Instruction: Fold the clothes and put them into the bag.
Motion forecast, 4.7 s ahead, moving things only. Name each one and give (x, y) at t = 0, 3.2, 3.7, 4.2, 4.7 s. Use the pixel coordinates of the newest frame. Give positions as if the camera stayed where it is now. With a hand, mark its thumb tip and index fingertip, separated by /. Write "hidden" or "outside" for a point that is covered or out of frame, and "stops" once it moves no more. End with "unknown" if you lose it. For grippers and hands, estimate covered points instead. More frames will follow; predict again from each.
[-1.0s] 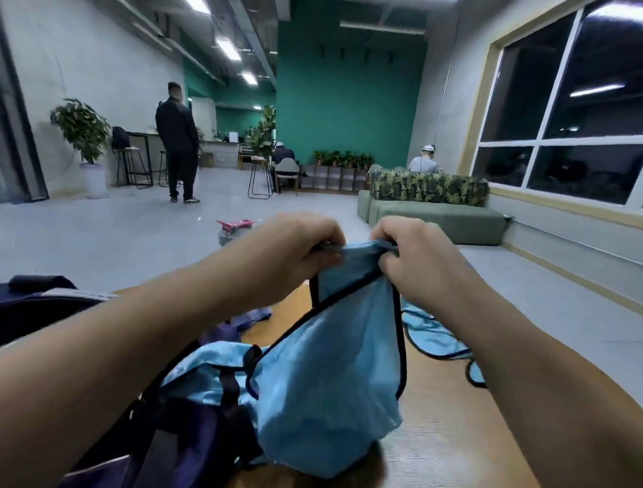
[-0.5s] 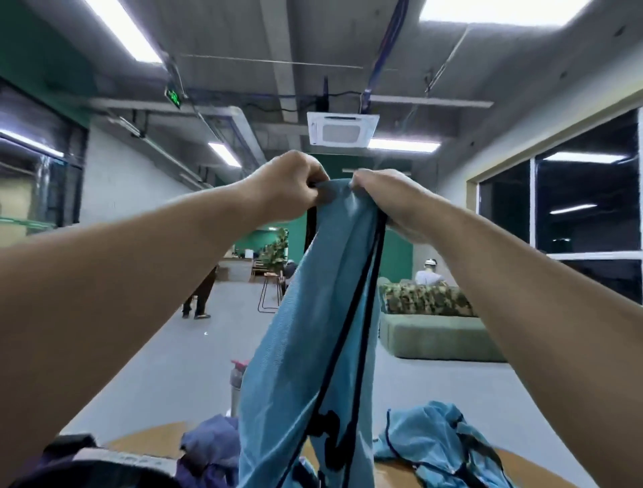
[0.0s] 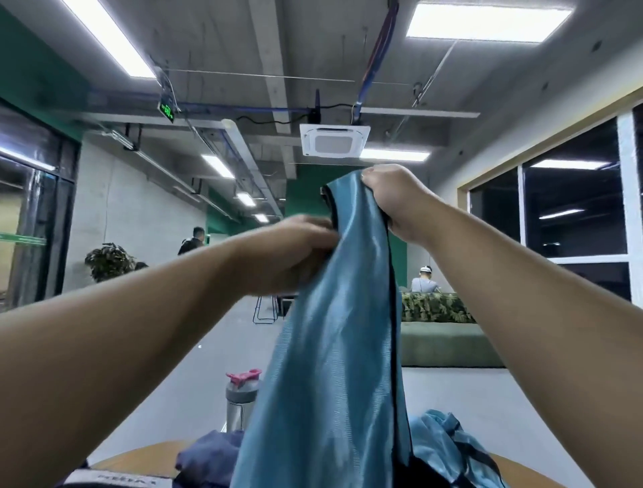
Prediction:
light blue sports vest with black trim: (337, 367) (349, 395) (329, 334) (343, 345) (317, 351)
left hand: (353, 255)/(360, 256) (318, 302)/(305, 307) (308, 227)/(304, 227) (311, 225)/(306, 218) (296, 240)/(295, 228)
right hand: (364, 183)/(359, 190) (421, 239)/(413, 236) (423, 174)/(415, 170) (423, 159)/(412, 156) (405, 162)/(405, 168)

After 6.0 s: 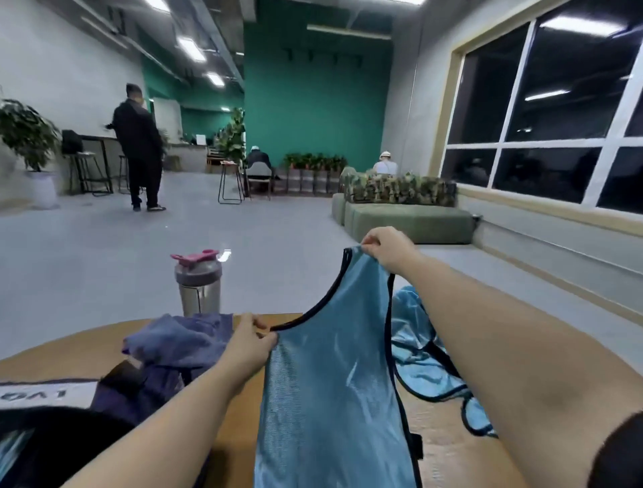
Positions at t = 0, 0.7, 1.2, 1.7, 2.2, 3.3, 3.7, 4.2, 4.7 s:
light blue sports vest with black trim: (337, 402) (329, 435) (336, 487) outside outside outside outside outside (339, 482)
left hand: (272, 334)/(268, 329) (272, 376)/(286, 369) (317, 391)/(315, 363) (372, 446)/(363, 413) (373, 446)/(363, 410) (377, 452)/(373, 411) (388, 480)/(388, 429) (384, 437)/(384, 455) (344, 374)/(322, 369)
right hand: (360, 244)/(361, 248) (334, 326)/(331, 327) (369, 385)/(364, 380) (383, 470)/(376, 440) (391, 439)/(386, 441) (414, 433)/(408, 431) (440, 443)/(404, 420) (367, 380)/(374, 360) (370, 398)/(382, 394)

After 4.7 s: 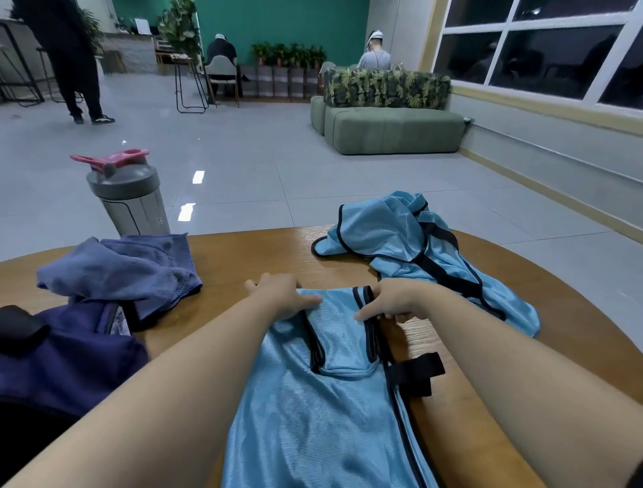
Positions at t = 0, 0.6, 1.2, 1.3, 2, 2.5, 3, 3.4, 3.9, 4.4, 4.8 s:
light blue sports vest with black trim: (321, 402) (316, 400) outside outside outside (286, 456) (286, 448) (274, 444) (273, 441) (282, 454) (272, 478)
left hand: (324, 294)/(299, 289) (303, 311)/(284, 297) (273, 470)/(314, 434) outside/(326, 484) outside/(361, 418) (318, 427)/(320, 362) (306, 390)/(314, 357) (375, 433)/(336, 444) (322, 413)/(318, 441) outside/(324, 435) outside/(338, 444)
right hand: (355, 318)/(369, 312) (352, 316)/(358, 306) (429, 459)/(394, 423) (453, 475)/(399, 421) (410, 468)/(371, 406) (358, 396)/(354, 384) (393, 379)/(407, 387) (372, 419)/(350, 376) (405, 385)/(404, 373) outside outside

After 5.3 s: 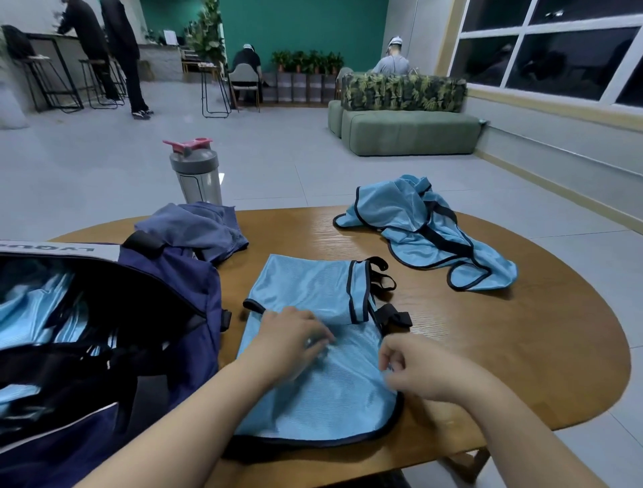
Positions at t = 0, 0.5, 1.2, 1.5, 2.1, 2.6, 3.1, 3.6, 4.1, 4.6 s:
light blue sports vest with black trim: (321, 347) (313, 346) (317, 333) (313, 341) (323, 320) (322, 346) (317, 352) (332, 328) (329, 323) (314, 348)
left hand: (330, 334)/(336, 330) (330, 323)/(325, 300) (308, 317)/(300, 305) (292, 270)/(299, 249) (274, 227)/(273, 232) (257, 331)/(259, 326) (309, 331)/(316, 324) (284, 365)/(321, 349) (282, 345)/(317, 329) (286, 327)/(260, 331)
right hand: (384, 370)/(377, 368) (324, 279)/(325, 262) (345, 314)/(350, 308) (341, 274)/(337, 251) (359, 251)/(361, 242) (377, 362)/(362, 337) (370, 365)/(350, 356) (379, 367)/(368, 357) (348, 348)/(356, 319) (345, 318)/(356, 313)

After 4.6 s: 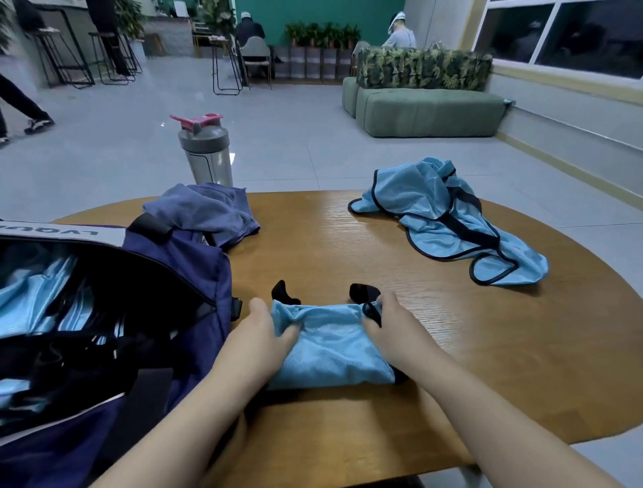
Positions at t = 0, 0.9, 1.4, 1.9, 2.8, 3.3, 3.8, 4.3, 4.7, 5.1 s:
light blue sports vest with black trim: (330, 344) (210, 324) outside outside outside (39, 270) stops
light blue sports vest with black trim: (444, 216) (444, 216) (444, 216) (444, 216) (444, 216) (444, 216) (444, 216) (436, 235) (415, 256) (378, 276)
left hand: (300, 320)/(272, 323) (99, 253)/(95, 239) unknown
right hand: (362, 311)/(373, 307) (202, 293)/(198, 281) (4, 279)/outside outside (54, 232)/(46, 198) (314, 276)/(299, 266) (435, 268)/(459, 237) (383, 311)/(379, 303) (391, 255)/(389, 240) (356, 317)/(347, 312)

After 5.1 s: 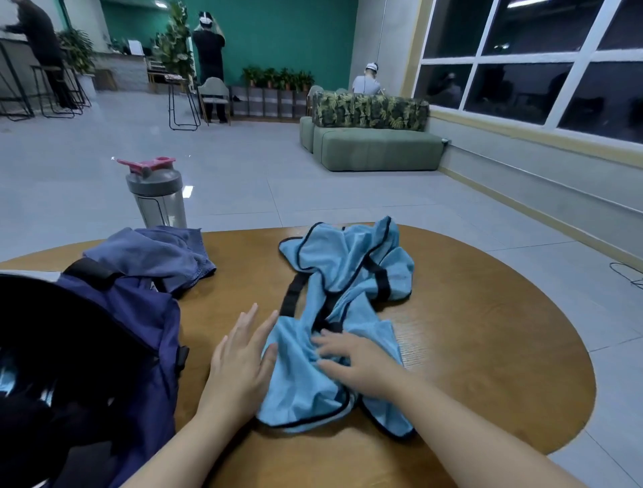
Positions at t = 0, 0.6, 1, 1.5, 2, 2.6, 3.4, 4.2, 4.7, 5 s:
light blue sports vest with black trim: (337, 312) (314, 353) (314, 345) (310, 374) (316, 383) (312, 390) (315, 372) (287, 406) stops
left hand: (275, 336)/(278, 305) (311, 322)/(300, 330) (243, 240)/(248, 261) (301, 331)/(309, 342) (324, 369)/(309, 369) (281, 345)/(280, 341) (187, 240)/(182, 232) (259, 345)/(274, 322) (236, 321)/(248, 308) (231, 299)/(238, 317)
right hand: (316, 358)/(307, 352) (343, 324)/(344, 306) (365, 312)/(365, 308) (364, 309)/(370, 296) (348, 326)/(352, 304) (325, 336)/(333, 332) (370, 304)/(370, 302) (280, 319)/(274, 300) (290, 305)/(277, 285) (278, 337)/(289, 339)

